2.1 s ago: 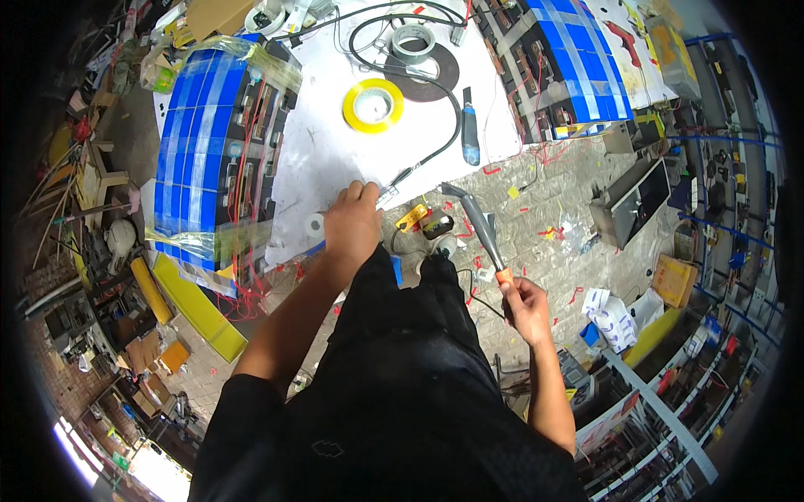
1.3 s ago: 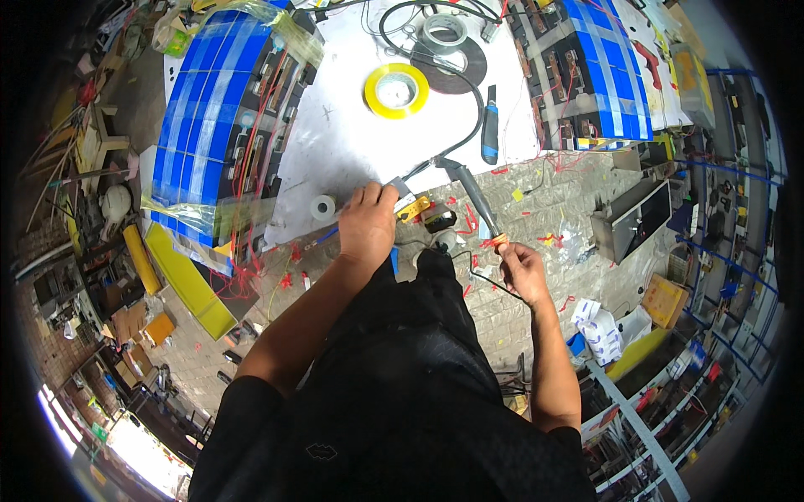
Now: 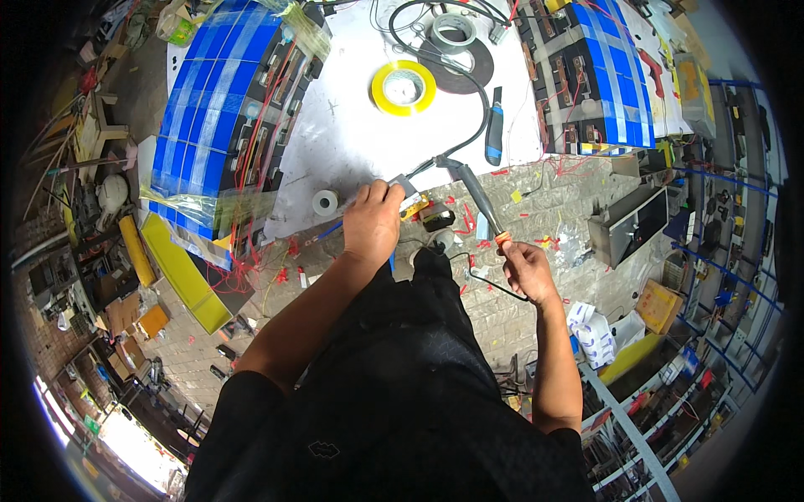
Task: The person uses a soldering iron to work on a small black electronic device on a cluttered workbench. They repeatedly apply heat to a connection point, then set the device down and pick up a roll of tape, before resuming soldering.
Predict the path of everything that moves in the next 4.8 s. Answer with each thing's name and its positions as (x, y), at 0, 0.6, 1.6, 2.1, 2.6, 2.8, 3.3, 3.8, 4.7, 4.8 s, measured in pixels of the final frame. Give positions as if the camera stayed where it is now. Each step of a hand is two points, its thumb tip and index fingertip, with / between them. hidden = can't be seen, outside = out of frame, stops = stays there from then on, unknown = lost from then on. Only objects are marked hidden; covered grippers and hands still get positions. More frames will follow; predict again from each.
right hand: (506, 241)/(501, 258) (506, 242)/(501, 258) (507, 244)/(503, 260) (503, 246)/(499, 260) (503, 245)/(497, 264) (501, 246)/(495, 265) (497, 247)/(490, 265) stops

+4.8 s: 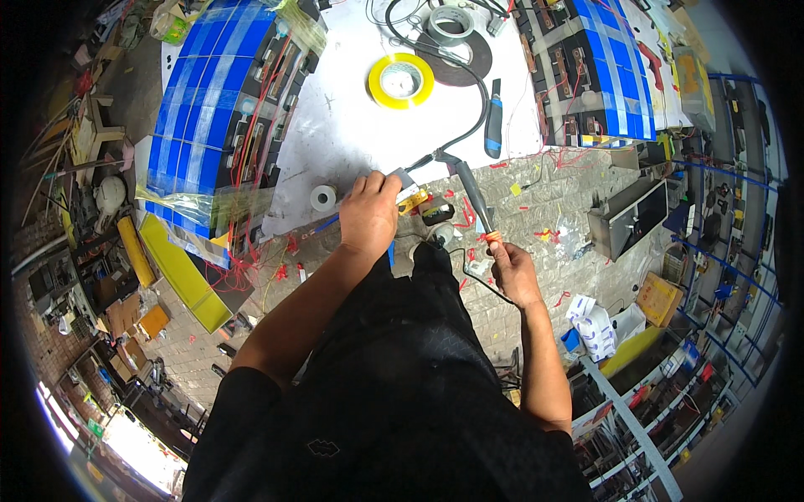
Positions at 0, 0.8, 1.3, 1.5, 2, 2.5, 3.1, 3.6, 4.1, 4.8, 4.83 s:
soldering iron with orange handle: (480, 206) (496, 213) (507, 231) (512, 237) (522, 246) (486, 225) (476, 217) stops
small black electronic device with blue wires: (393, 186) (392, 186) (381, 174) (389, 187) (393, 194) (385, 197) stops
left hand: (391, 202)/(395, 192) (390, 203)/(392, 189) (384, 185)/(377, 171) (387, 179)/(377, 169) (381, 180)/(380, 178) (372, 184)/(371, 185) (379, 189)/(370, 189) stops
right hand: (492, 244)/(488, 259) (507, 256)/(499, 268) (513, 274)/(505, 283) (516, 281)/(507, 290) (522, 290)/(512, 298) (493, 264)/(487, 277) (484, 252)/(481, 260) stops

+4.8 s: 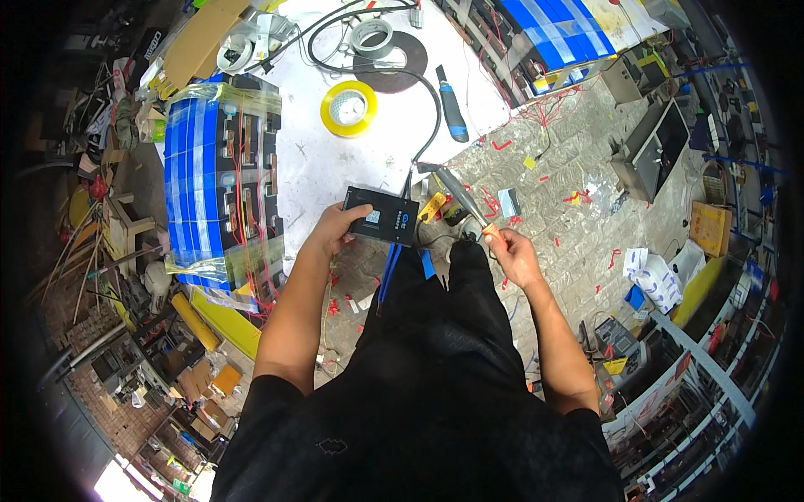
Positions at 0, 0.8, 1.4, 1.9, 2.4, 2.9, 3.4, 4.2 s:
soldering iron with orange handle: (470, 206) (468, 208) (500, 231) (513, 237) (515, 243) (518, 243) (528, 242) (529, 227)
small black electronic device with blue wires: (381, 216) (380, 216) (374, 210) (384, 217) (389, 220) (393, 204) (309, 101) (315, 156)
left hand: (370, 207)/(365, 210) (370, 207)/(365, 210) (370, 209)/(366, 202) (395, 242)/(401, 210) (421, 247)/(422, 219) (384, 200)/(380, 184) (268, 108)/(273, 98) (302, 179)/(304, 178)
right hand: (488, 239)/(490, 243) (485, 242)/(488, 246) (515, 267)/(513, 277) (528, 276)/(527, 289) (530, 283)/(528, 298) (530, 283)/(528, 297) (540, 282)/(535, 294) (542, 269)/(539, 281)

